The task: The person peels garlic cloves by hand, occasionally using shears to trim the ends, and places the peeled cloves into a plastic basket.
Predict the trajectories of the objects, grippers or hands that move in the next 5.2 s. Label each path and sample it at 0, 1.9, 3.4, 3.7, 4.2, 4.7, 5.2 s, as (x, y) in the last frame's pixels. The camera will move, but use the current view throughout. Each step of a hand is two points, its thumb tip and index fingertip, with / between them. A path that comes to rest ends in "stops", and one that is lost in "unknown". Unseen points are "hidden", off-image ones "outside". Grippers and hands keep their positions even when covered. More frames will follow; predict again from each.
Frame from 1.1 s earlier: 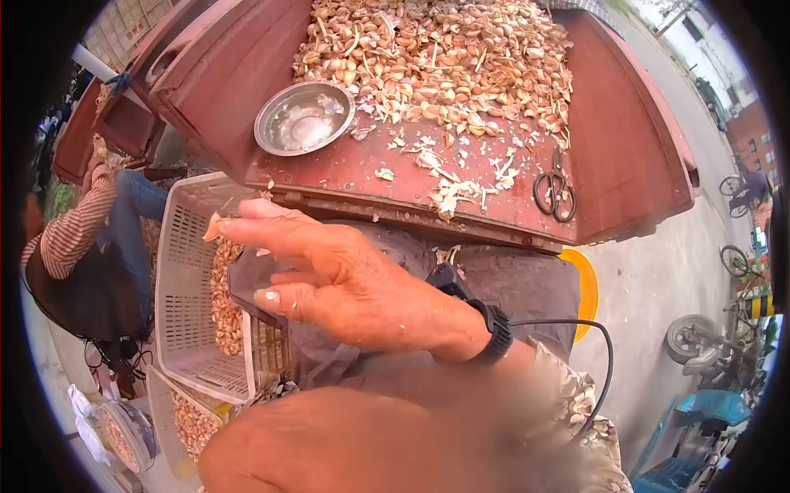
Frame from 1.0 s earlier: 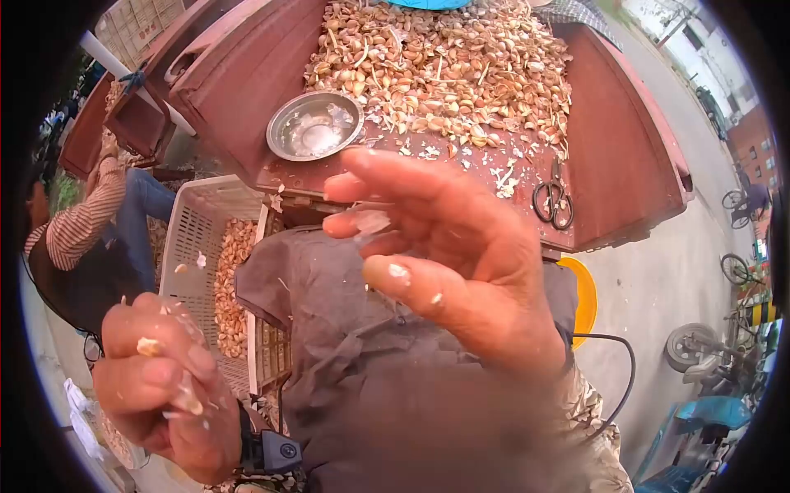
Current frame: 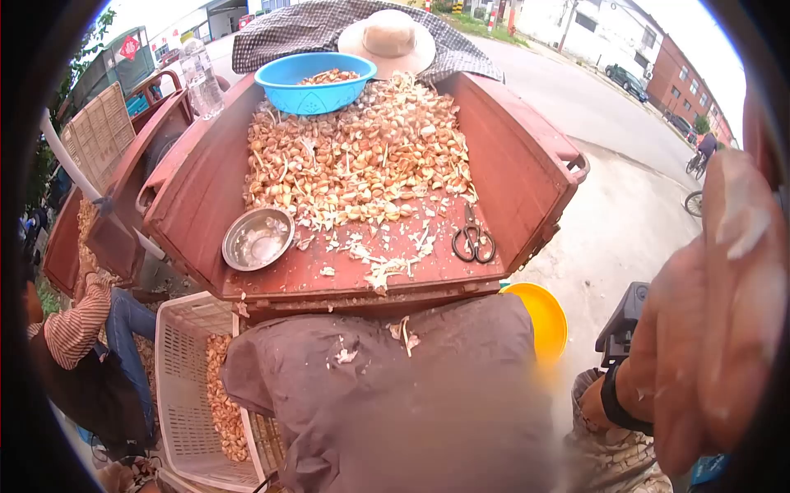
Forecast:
left hand: (278, 443)/(251, 365) (297, 318)/(281, 281) (332, 223)/(334, 206) (364, 221)/(367, 200) (345, 290)/(345, 270) (245, 329)/(233, 315) (239, 323)/(236, 308)
right hand: (694, 397)/(706, 196) (297, 315)/(288, 283) (376, 211)/(376, 206) (374, 209)/(376, 215) (361, 286)/(348, 262) (258, 326)/(240, 294) (369, 234)/(366, 228)

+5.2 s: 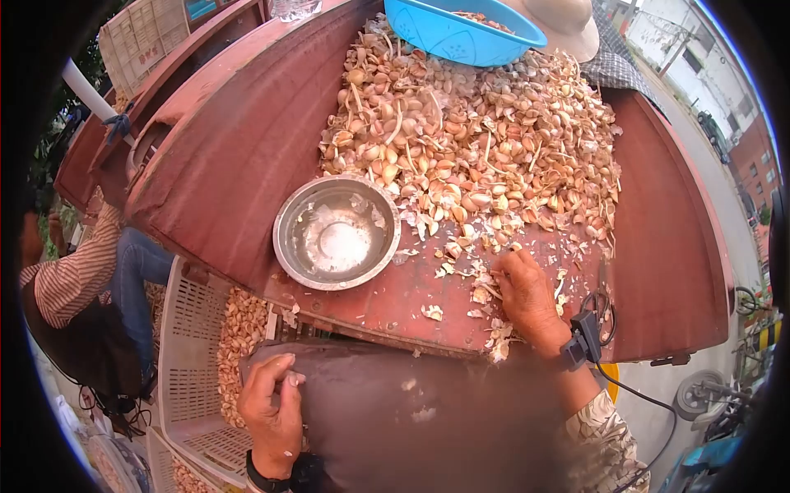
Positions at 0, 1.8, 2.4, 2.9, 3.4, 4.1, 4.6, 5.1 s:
cream garlic clove: hidden hidden hidden hidden hidden hidden (463, 240) (483, 335)
left hand: (290, 379)/(288, 359) outside (467, 442)/(492, 420) unknown
right hand: (503, 277)/(503, 268) (463, 235)/(465, 216) (473, 426)/(452, 391) unknown

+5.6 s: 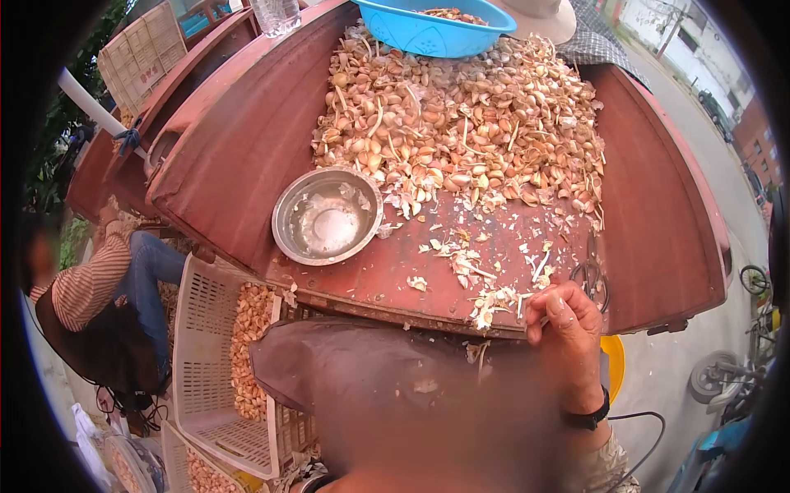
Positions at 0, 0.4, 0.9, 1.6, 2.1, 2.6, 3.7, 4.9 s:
left hand: outside outside (221, 367)/(219, 345) (440, 297)/(438, 268) (470, 422)/(483, 391) unknown
right hand: (558, 297)/(538, 305) (505, 253)/(501, 247) (463, 328)/(453, 315) (467, 268)/(466, 260) (498, 428)/(493, 397) unknown

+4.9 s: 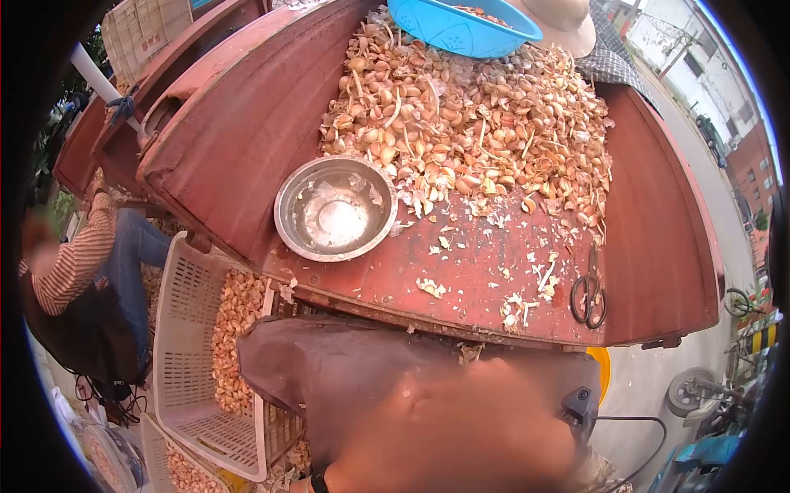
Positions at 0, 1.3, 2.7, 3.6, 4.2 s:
plump yellowish garlic clove: hidden hidden (482, 198) (453, 392) (317, 331)
left hand: (430, 395)/(447, 394) (479, 192)/(482, 179) outside/(443, 486) (445, 407)/(454, 371) (431, 399)/(425, 377)
right hand: (443, 435)/(444, 408) (675, 396)/(668, 390) (485, 198)/(486, 195) (462, 392)/(463, 378) (428, 366)/(392, 308)

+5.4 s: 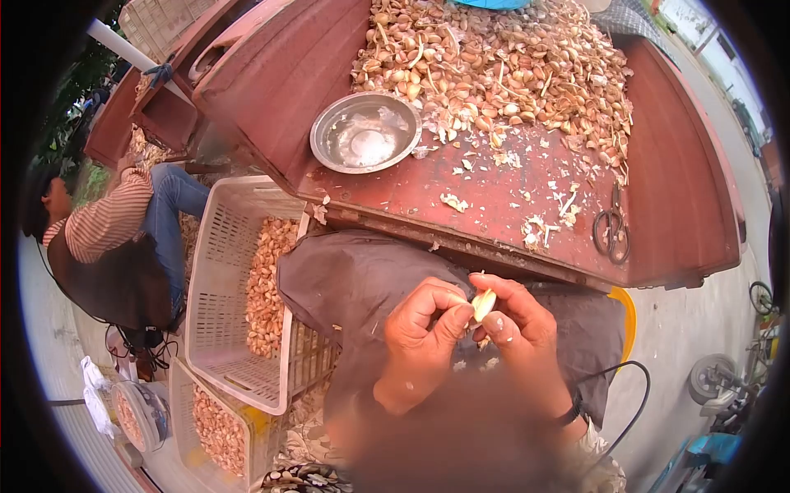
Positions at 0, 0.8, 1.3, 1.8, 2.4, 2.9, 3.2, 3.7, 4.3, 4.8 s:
handful of garlic cloves: hidden hidden hidden hidden hidden hidden (559, 172) (558, 191) (558, 206) (557, 208)
left hand: (472, 308)/(466, 313) (369, 295)/(379, 286) (371, 282)/(369, 277) (349, 263)/(346, 258) (288, 338)/(288, 324) (358, 233)/(371, 209) (492, 160)/(495, 143) (486, 163)/(490, 157) (509, 163)/(510, 152) (526, 168)/(526, 156)
right hand: (481, 317)/(474, 288) (562, 345)/(566, 318) (374, 309)/(378, 289) (363, 298)/(359, 282) (487, 116)/(487, 103) (503, 146)/(501, 138) (575, 160)/(536, 180) (663, 238)/(609, 238) (565, 185)/(551, 179) (563, 188)/(548, 185)

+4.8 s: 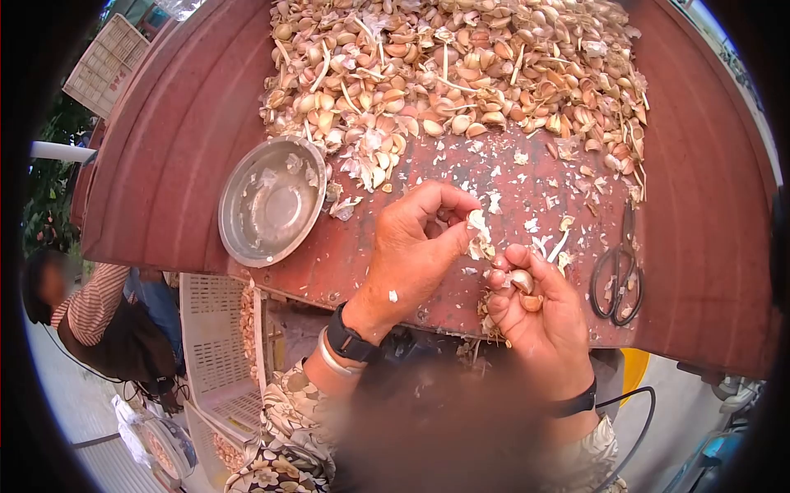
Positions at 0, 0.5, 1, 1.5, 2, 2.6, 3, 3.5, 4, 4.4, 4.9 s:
handful of garlic cloves: (525, 287) (545, 289) (545, 289) (533, 287) (549, 287) (566, 285) (539, 285) (549, 288) (489, 335) (433, 371) hidden
small yellowish garlic clove: hidden (464, 242) (475, 242) (489, 254) hidden hidden hidden hidden hidden hidden hidden
garlic clove with loose skin: hidden hidden hidden hidden hidden (483, 160) (483, 160) (505, 216) (443, 337) (350, 405) hidden
left hand: (473, 231)/(474, 211) outside (465, 256)/(471, 233) (486, 262)/(488, 244) (430, 195)/(445, 172) (459, 227)/(471, 214) (490, 206)/(505, 176) (507, 224)/(525, 197) (445, 358)/(462, 313) (341, 410)/(357, 373) (204, 379)/(207, 375)
right hand: (536, 253)/(513, 250) (556, 253)/(535, 250) (567, 253)/(540, 251) (565, 248)/(522, 243) (568, 251)/(548, 247) (581, 250)/(563, 243) (556, 253)/(537, 252) (564, 257)/(550, 248) (456, 332)/(452, 335) (448, 333)/(426, 344) (187, 370)/(187, 365)

